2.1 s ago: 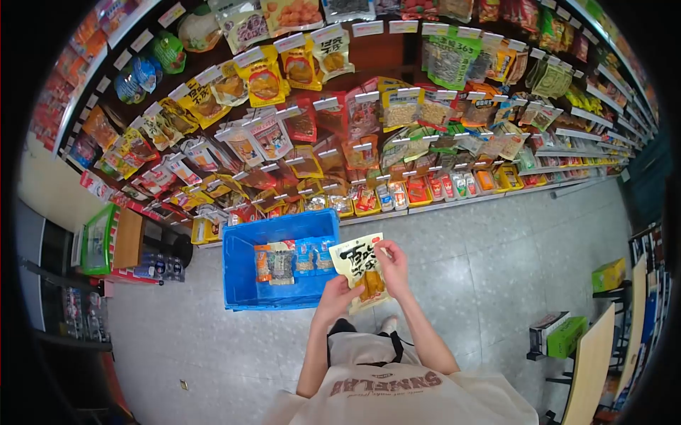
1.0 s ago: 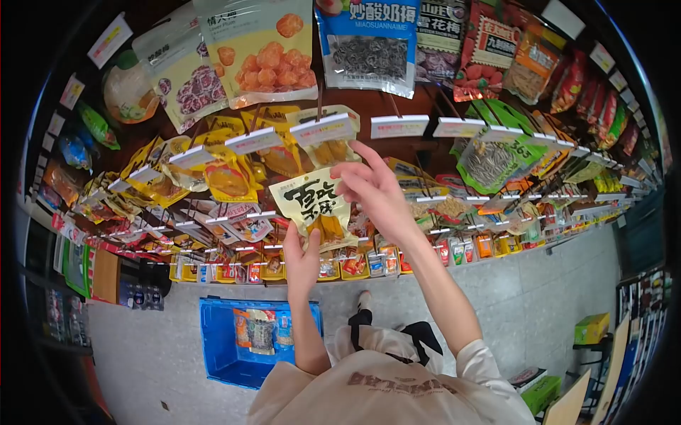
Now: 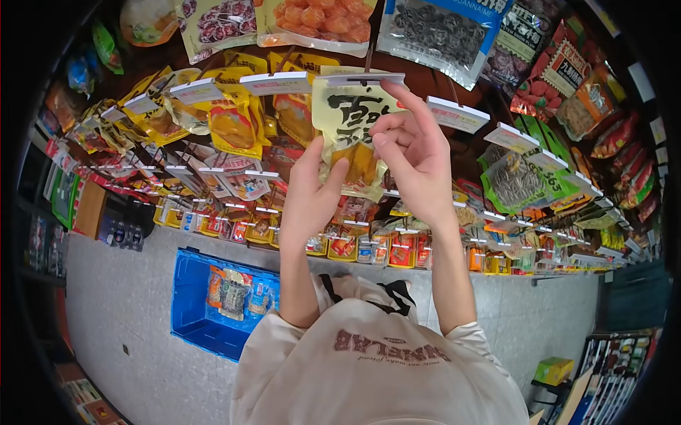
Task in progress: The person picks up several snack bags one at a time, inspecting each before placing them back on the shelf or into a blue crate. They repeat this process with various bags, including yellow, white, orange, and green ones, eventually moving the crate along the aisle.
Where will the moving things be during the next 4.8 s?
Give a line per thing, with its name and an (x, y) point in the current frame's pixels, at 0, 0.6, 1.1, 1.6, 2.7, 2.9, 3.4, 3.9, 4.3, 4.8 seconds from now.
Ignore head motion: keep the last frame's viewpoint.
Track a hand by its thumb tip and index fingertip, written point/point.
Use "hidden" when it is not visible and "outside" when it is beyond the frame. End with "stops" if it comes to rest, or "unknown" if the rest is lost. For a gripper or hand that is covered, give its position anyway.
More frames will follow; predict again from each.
cream snack bag with black lettering: (352, 136) (362, 131) (361, 112) stops
left hand: (343, 160)/(341, 136) (349, 151)/(350, 134) (350, 138)/(347, 133) (315, 174)/(310, 161) (276, 401)/(269, 396) (264, 408)/(259, 405) (222, 396)/(218, 392) (184, 365)/(181, 362) (189, 370)/(184, 364) (194, 373)/(190, 367)
right hand: (379, 139)/(389, 88) (382, 151)/(390, 113) (383, 162)/(396, 142) (380, 179)/(388, 163) (325, 398)/(327, 379) (305, 403)/(306, 385) (260, 401)/(266, 386) (240, 387)/(249, 376) (239, 373)/(247, 361) (243, 375)/(250, 365)

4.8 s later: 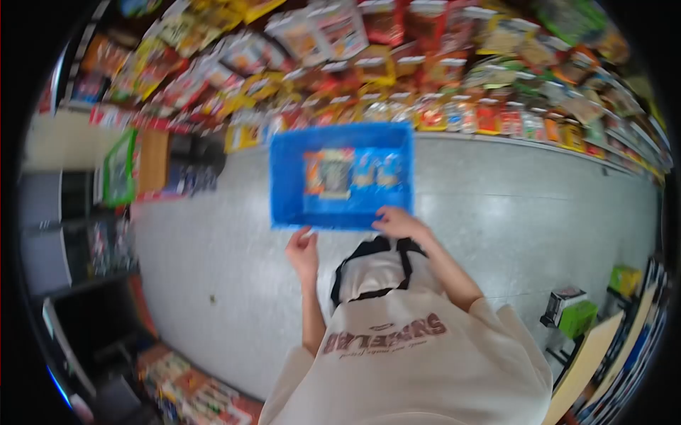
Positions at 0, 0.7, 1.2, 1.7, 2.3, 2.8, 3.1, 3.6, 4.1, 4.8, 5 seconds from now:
orange snack pouch: (313, 173) (313, 173) (315, 171) (307, 178) (331, 156) (471, 223) (517, 219) (549, 126) (519, 37) outside outside
left hand: (314, 235)/(309, 229) (300, 203)/(300, 200) (316, 190)/(317, 191) (305, 194)/(307, 191) (319, 189)/(325, 184) (449, 250)/(447, 221) (493, 245)/(495, 223) (500, 91)/(496, 67) outside outside outside
right hand: (373, 225)/(377, 215) (336, 203)/(338, 205) (323, 161)/(330, 159) (314, 176)/(317, 173) (364, 157)/(360, 154) (513, 218)/(505, 210) (552, 221)/(550, 208) (554, 134)/(549, 128) (527, 44)/(524, 44) outside outside

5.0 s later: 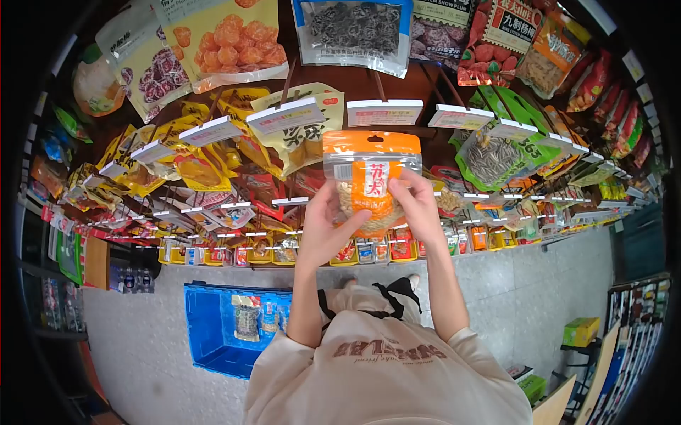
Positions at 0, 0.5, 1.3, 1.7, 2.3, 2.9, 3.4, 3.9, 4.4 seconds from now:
orange snack pouch: (372, 182) (354, 180) (350, 180) (364, 166) (362, 161) (366, 151) (383, 141) (368, 125) (361, 117)
left hand: (366, 212)/(354, 175) (362, 205)/(349, 179) (358, 202)/(344, 172) (373, 188)/(359, 154) (372, 176)/(359, 146) (365, 172)/(351, 143) (344, 160)/(332, 144) (347, 168)/(346, 155) (349, 184)/(352, 171)
right hand: (387, 183)/(380, 176) (390, 175)/(426, 142) (398, 157)/(411, 108) (394, 159)/(401, 110) (384, 157)/(387, 116) (387, 152)/(396, 137) (397, 147)/(413, 139) (380, 125)/(392, 118) (374, 113)/(377, 103)

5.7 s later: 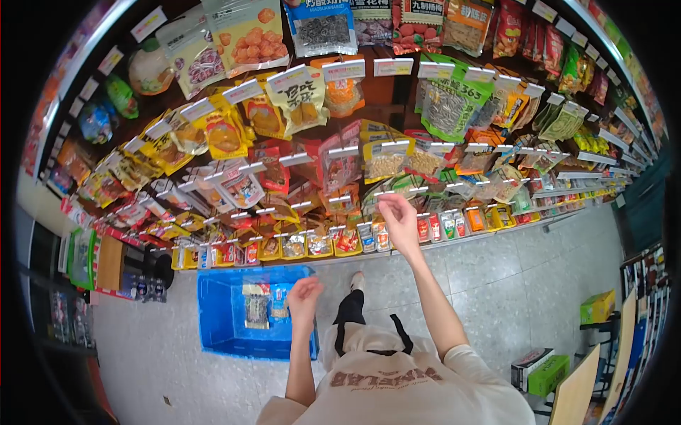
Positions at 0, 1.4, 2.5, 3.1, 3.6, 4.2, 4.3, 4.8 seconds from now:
blue snack pouch: (280, 303) (280, 303) (280, 303) (275, 303) (264, 326) (314, 352) (317, 345) (351, 204)
left hand: (321, 287)/(317, 280) (236, 345)/(237, 343) (253, 314)/(247, 307) (270, 317)/(268, 310) (257, 337)/(254, 325) (320, 376)/(316, 360) (321, 367)/(317, 352) (355, 224)/(348, 210)
right hand: (381, 205)/(380, 198) (266, 343)/(269, 344) (282, 320)/(298, 317) (279, 316)/(280, 319) (276, 348)/(275, 348) (336, 376)/(331, 365) (335, 367)/(333, 350) (392, 213)/(393, 191)

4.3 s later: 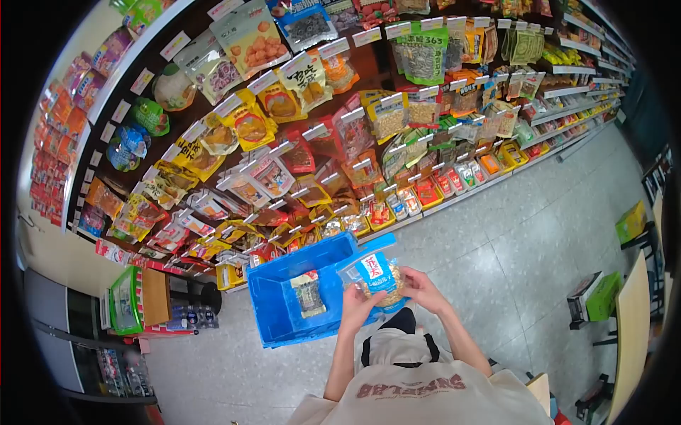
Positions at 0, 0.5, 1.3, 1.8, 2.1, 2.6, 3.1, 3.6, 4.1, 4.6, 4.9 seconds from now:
blue snack pouch: (375, 275) (370, 145) (369, 80) (374, 70) (375, 73) (374, 70) (374, 70) (372, 66) (371, 63) stops
left hand: (384, 293)/(376, 280) (377, 155)/(369, 148) (375, 84)/(367, 81) (379, 74)/(374, 70) (374, 79)/(369, 74) (374, 74)/(370, 69) (374, 74)/(370, 72) (369, 70)/(363, 68) (369, 68)/(362, 67) (365, 78)/(348, 75) (361, 81)/(349, 76)
right hand: (397, 291)/(390, 276) (402, 134)/(398, 119) (374, 47)/(371, 28) (371, 58)/(370, 32) (368, 59)/(368, 31) (366, 58)/(364, 31) (367, 62)/(360, 36) (372, 66)/(373, 45) (373, 63)/(384, 45) (373, 62)/(377, 51) (374, 59)/(375, 51)

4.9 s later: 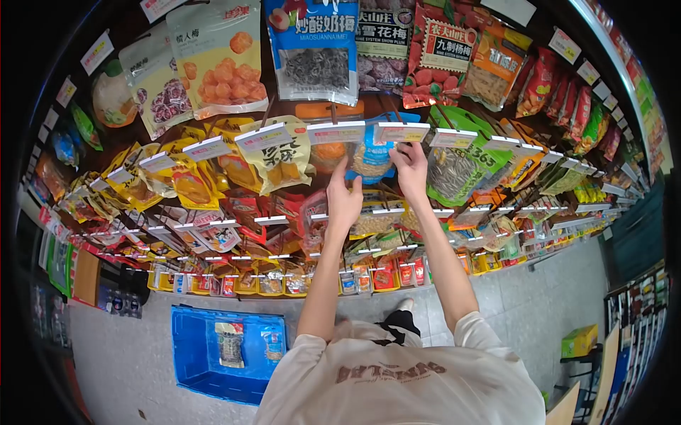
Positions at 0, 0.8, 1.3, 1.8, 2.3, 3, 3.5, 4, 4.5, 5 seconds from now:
blue snack pouch: (273, 343) (273, 343) (273, 343) (273, 343) (273, 343) (273, 343) (254, 354) (244, 409) (332, 423) (363, 372)
left hand: (361, 177)/(347, 158) (328, 223)/(321, 208) (285, 386)/(278, 382) outside outside (267, 357)/(260, 353) (252, 363)/(247, 357) outside/(242, 413) outside/(322, 420) (365, 395)/(362, 377)
right hand: (392, 151)/(400, 137) (400, 180)/(417, 164) (372, 334)/(371, 327) (333, 404)/(330, 399) (292, 413)/(291, 410) (273, 360)/(289, 354) (258, 361)/(272, 359) (260, 417)/(260, 409) outside/(344, 420) (374, 384)/(376, 371)

